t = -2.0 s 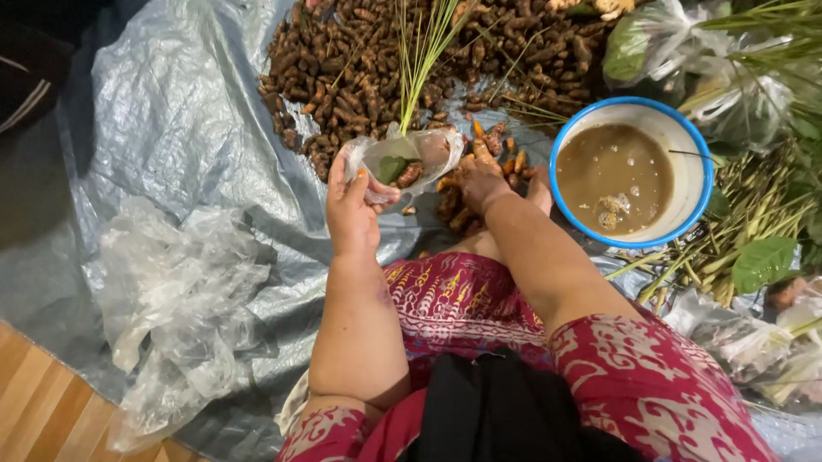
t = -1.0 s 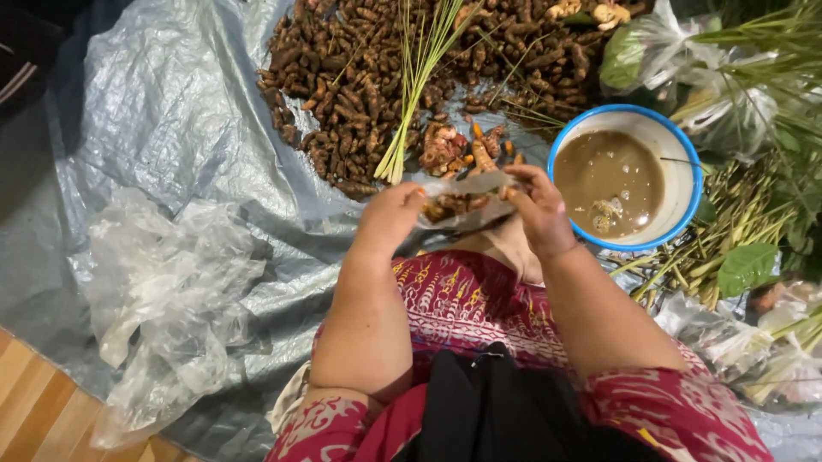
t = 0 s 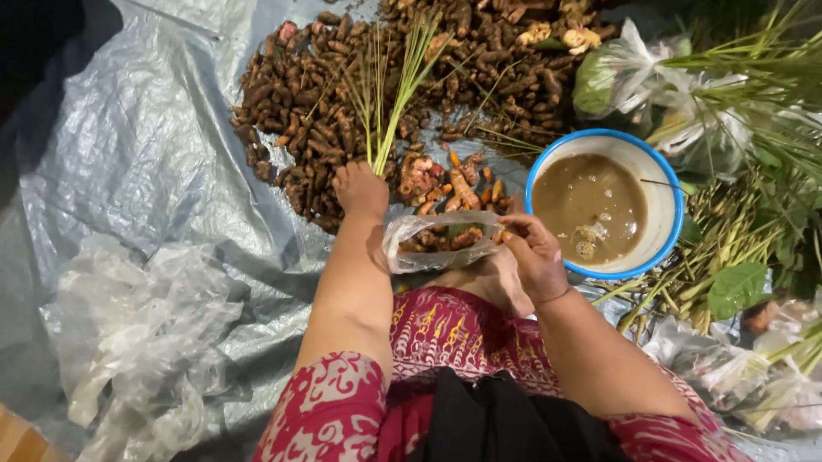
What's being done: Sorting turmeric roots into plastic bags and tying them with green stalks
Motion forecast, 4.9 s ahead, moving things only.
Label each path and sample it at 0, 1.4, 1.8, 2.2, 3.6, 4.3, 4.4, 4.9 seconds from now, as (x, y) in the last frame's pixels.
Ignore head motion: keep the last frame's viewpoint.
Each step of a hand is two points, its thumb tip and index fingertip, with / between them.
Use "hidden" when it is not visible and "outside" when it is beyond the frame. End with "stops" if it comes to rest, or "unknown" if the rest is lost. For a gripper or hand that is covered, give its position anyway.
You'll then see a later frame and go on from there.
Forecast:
clear plastic bag of roots and leaves: (443, 240) (463, 281) (449, 260) (488, 291) outside outside outside outside
bunch of green lemongrass stalks: hidden (704, 282) (700, 313) (690, 330) outside outside outside outside
left hand: (380, 175)/(366, 175) (442, 298)/(421, 271) (427, 283)/(400, 276) (460, 299)/(466, 281) outside outside outside outside
right hand: (510, 233)/(508, 215) (573, 294)/(560, 290) (561, 301)/(555, 292) (523, 297)/(518, 291) outside outside outside outside

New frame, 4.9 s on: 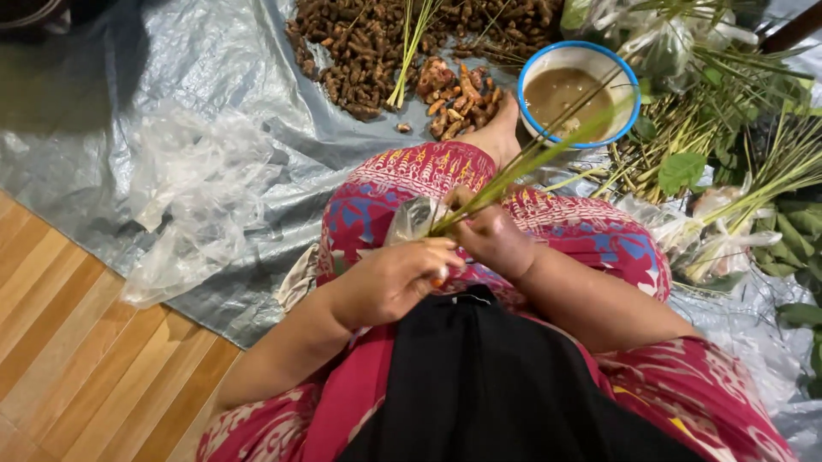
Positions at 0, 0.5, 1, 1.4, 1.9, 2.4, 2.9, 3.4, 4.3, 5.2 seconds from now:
clear plastic bag of roots and leaves: (416, 225) (431, 240) (440, 255) (452, 239) (448, 252) (448, 255) (433, 259) (445, 241) (439, 242) (448, 239)
bunch of green lemongrass stalks: (527, 164) (491, 125) (547, 159) (566, 162) (533, 143) (526, 147) (513, 132) (505, 130) (520, 155) (565, 185)
left hand: (442, 278)/(443, 278) (424, 256)/(424, 249) (419, 225)/(423, 218) (456, 253)/(462, 203) (433, 247)/(449, 220) (437, 241)/(426, 238) (436, 239)/(422, 242) (450, 237)/(444, 250) (410, 246)/(401, 254) (407, 249)/(406, 259)
right hand: (444, 219)/(440, 216) (438, 244)/(444, 238) (462, 243)/(466, 239) (453, 253)/(456, 248) (467, 233)/(455, 201) (469, 227)/(464, 218) (445, 245)/(442, 226) (435, 226)/(442, 223) (483, 195)/(487, 205) (513, 191)/(514, 197)

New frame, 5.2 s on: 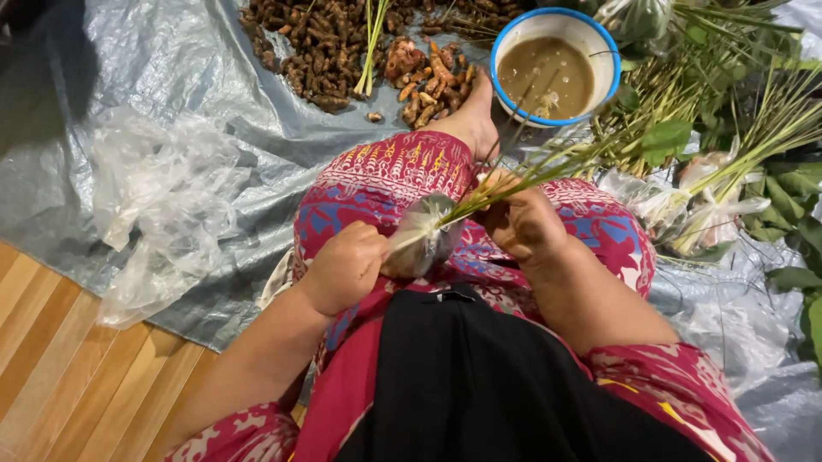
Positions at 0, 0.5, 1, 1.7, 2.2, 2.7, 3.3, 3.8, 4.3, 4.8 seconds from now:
clear plastic bag of roots and leaves: (421, 239) (443, 211) (488, 200) (585, 51) outside outside outside outside outside outside
bunch of green lemongrass stalks: (539, 173) (570, 137) (588, 207) outside outside outside outside outside outside outside
left hand: (380, 252)/(380, 262) (414, 212)/(425, 222) (486, 177)/(497, 184) (417, 85)/(407, 68) (410, 72)/(413, 68) (414, 72)/(419, 73) (418, 72)/(426, 73) (423, 70)/(430, 71) (422, 63)/(430, 63) (429, 41)/(419, 39)
right hand: (485, 182)/(487, 189) (490, 176)/(481, 161) (498, 186)/(487, 171) outside outside outside outside outside outside (582, 18)/(580, 12)

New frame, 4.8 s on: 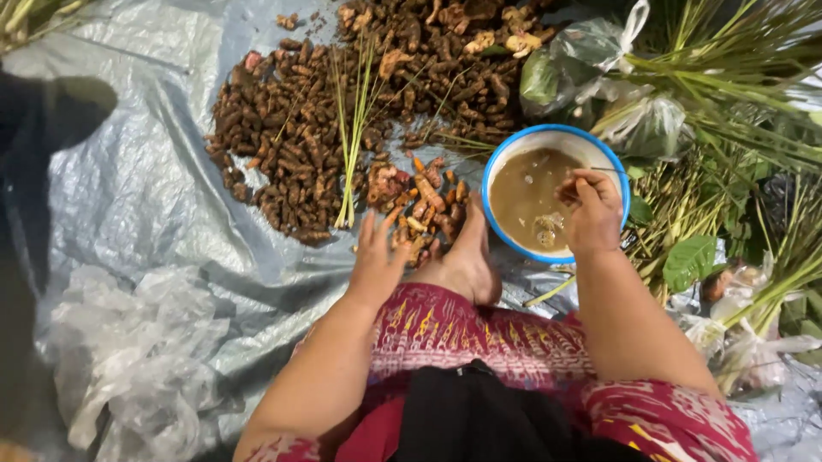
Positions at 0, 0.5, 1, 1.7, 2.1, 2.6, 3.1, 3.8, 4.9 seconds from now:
clear plastic bag: hidden hidden hidden hidden hidden hidden (194, 349) (475, 349) (496, 370)
left hand: (409, 238)/(398, 221) (450, 286)/(451, 263) (427, 269)/(426, 259) (353, 230)/(344, 219) (354, 231)/(353, 228) (218, 382)/(179, 386) (209, 344)/(212, 344) (473, 380)/(474, 369) (453, 419)/(455, 408)
right hand: (581, 179)/(578, 172) (433, 270)/(424, 247) (590, 222)/(586, 218) (555, 218)/(553, 212) (570, 225)/(569, 219) (608, 271)/(605, 265) (564, 295)/(562, 287) (517, 361)/(515, 351) (548, 395)/(553, 357)

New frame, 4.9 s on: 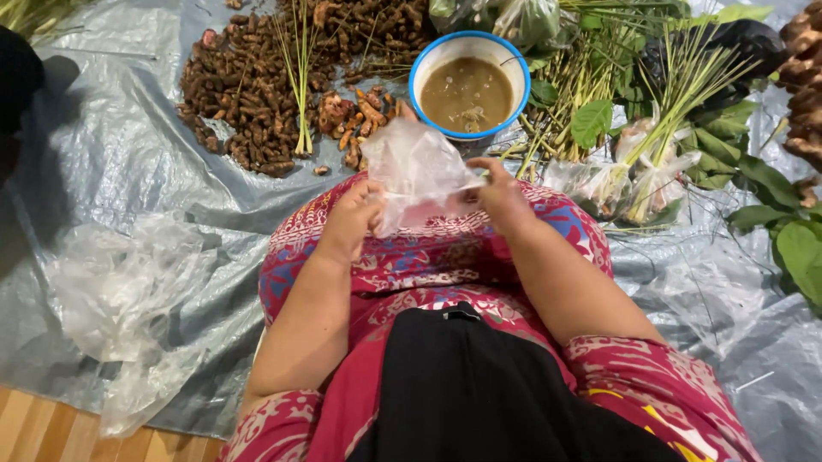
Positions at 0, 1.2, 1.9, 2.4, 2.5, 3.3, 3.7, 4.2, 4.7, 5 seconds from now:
clear plastic bag: (417, 173) (450, 165) (379, 133) (288, 89) (282, 107) (276, 88) (285, 85) (324, 90) (360, 92) (358, 91)
pinkish root piece: hidden hidden hidden hidden hidden (346, 100) (352, 88) (329, 89) (367, 97) (367, 98)
left hand: (385, 207)/(385, 199) (418, 211)/(414, 226) (315, 134)/(329, 148) (260, 117)/(266, 121) (258, 124)/(262, 127) (247, 116)/(255, 117) (258, 106)/(267, 110) (291, 104)/(299, 110) (323, 99)/(330, 109) (321, 97)/(327, 104)
right hand: (470, 199)/(467, 168) (450, 224)/(463, 213) (447, 165)/(439, 149) (422, 129)/(416, 123) (406, 125)/(402, 121) (338, 120)/(331, 112) (355, 100)/(359, 80) (469, 87)/(469, 75) (630, 127)/(629, 121) (628, 111)/(650, 93)

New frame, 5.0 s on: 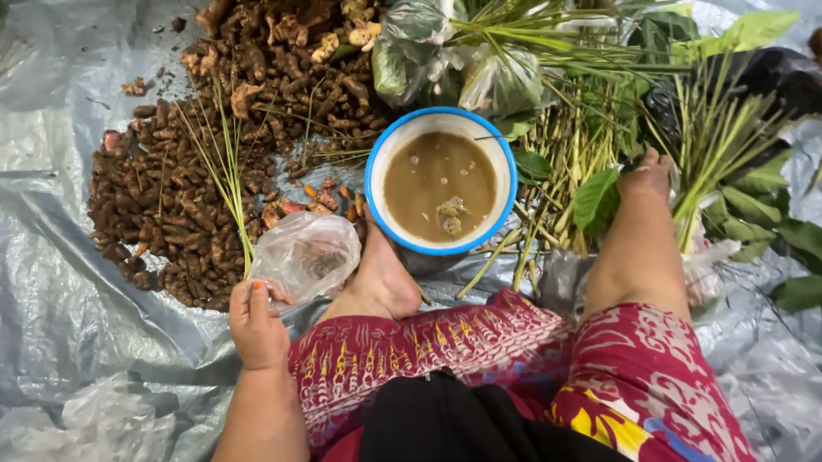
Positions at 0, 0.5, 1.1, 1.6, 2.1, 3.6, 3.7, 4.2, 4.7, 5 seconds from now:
clear plastic bag: (306, 258) (308, 253) (310, 294) (357, 365) (344, 452) (394, 409) (397, 409) (380, 405) (365, 410) (325, 417)
pinkish root piece: (319, 263) (321, 254) (316, 302) (363, 379) hidden (432, 425) (437, 425) (416, 417) hidden hidden
sprig of green leaves: (598, 199) (611, 155) (653, 276) (456, 460) outside (386, 445) (391, 444) (377, 433) (365, 434) hidden
dark green leaf: hidden hidden hidden (485, 299) (485, 299) (485, 299) (485, 299) (488, 282) (454, 447) (358, 417)
left hand: (258, 284)/(268, 290) (262, 282)/(272, 288) (268, 314)/(279, 317) (323, 374)/(333, 378) (334, 446)/(343, 425) (334, 415)/(340, 390) (337, 414)/(343, 387) (310, 413)/(316, 381) (287, 423)/(297, 390) (271, 453)/(285, 419)
right hand: (630, 173)/(653, 148) (650, 149)/(650, 149) (656, 254)/(642, 254) (529, 343)/(520, 300) (387, 437)/(387, 439) (515, 276)/(512, 268) (529, 274)/(531, 268) (519, 269)/(526, 262) (486, 430)/(482, 418) (371, 395)/(351, 393)

